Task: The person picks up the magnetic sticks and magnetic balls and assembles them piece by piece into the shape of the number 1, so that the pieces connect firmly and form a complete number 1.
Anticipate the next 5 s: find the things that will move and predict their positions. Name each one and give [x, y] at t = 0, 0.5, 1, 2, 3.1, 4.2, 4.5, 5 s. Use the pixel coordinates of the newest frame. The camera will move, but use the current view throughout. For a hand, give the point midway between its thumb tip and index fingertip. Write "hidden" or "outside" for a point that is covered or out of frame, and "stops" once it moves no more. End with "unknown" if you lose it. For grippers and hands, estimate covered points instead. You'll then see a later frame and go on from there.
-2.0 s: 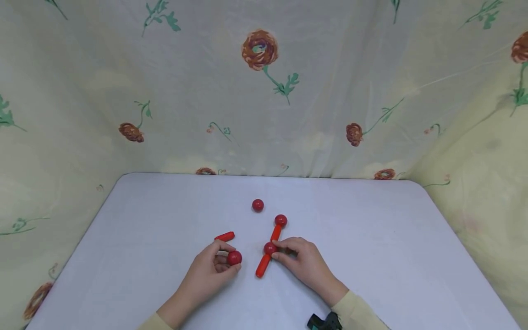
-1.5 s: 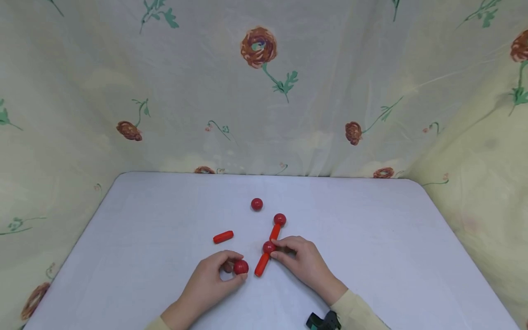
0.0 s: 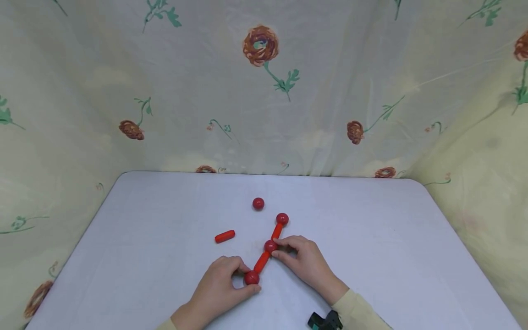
red magnetic stick-and-ball chain: [271, 246] [270, 245] [272, 241] [276, 235] [280, 230] stops
red magnetic ball: [252, 278] [253, 277] [254, 272] [259, 266] [265, 259] stops
left hand: [262, 273] [264, 272] [264, 268] [262, 262] [228, 230] [229, 233] [229, 232] [227, 236]
right hand: [278, 243] [278, 242] [279, 239] [282, 233] [286, 227] stops

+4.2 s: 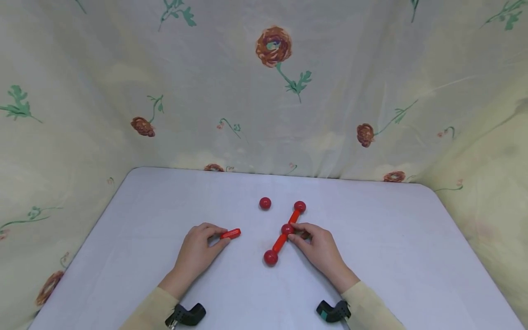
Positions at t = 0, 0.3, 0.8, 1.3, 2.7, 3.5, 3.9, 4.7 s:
red magnetic stick: [230, 235] [230, 233] [229, 237] [237, 246] [253, 262] [258, 266] stops
left hand: [236, 232] [235, 231] [234, 235] [241, 245] [259, 262] [263, 265] stops
right hand: [294, 227] [293, 227] [293, 227] [294, 226] [294, 225] [294, 225] [294, 225] [284, 241]

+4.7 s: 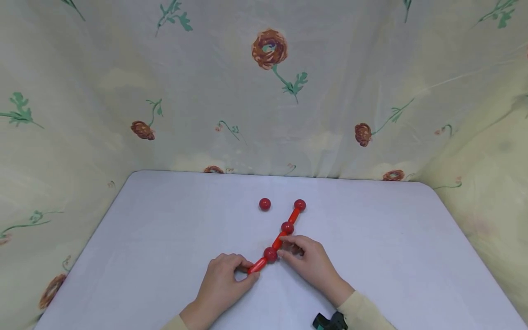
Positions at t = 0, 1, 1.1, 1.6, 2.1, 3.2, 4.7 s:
red magnetic ball: [265, 204] [265, 204] [265, 204] [265, 204] [265, 204] [265, 204] [245, 203]
left hand: [262, 264] [264, 266] [264, 266] [264, 266] [265, 264] [270, 202] [254, 202]

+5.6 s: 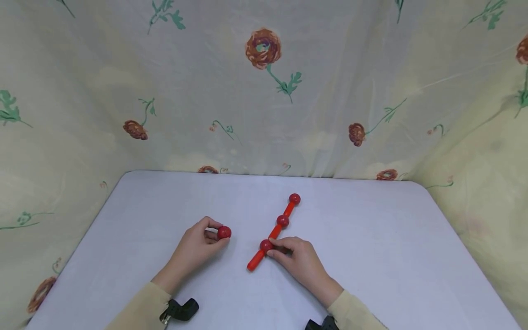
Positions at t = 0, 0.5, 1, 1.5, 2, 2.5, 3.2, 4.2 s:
red magnetic stick-and-ball chain: [283, 221] [283, 221] [283, 221] [283, 221] [283, 221] [283, 221] [279, 225] [255, 224]
red magnetic ball: [266, 246] [266, 246] [266, 246] [266, 246] [266, 246] [266, 246] [267, 253] [255, 257]
red magnetic stick: [256, 260] [256, 260] [255, 261] [256, 261] [256, 261] [256, 262] [258, 269] [253, 276]
red magnetic ball: [224, 233] [229, 258] [233, 267] [242, 273] [245, 275] [245, 276] [249, 287] [251, 297]
left hand: [233, 231] [238, 252] [243, 263] [251, 269] [255, 272] [255, 272] [259, 281] [259, 291]
right hand: [274, 242] [274, 243] [274, 242] [274, 242] [274, 243] [275, 241] [285, 221] [264, 220]

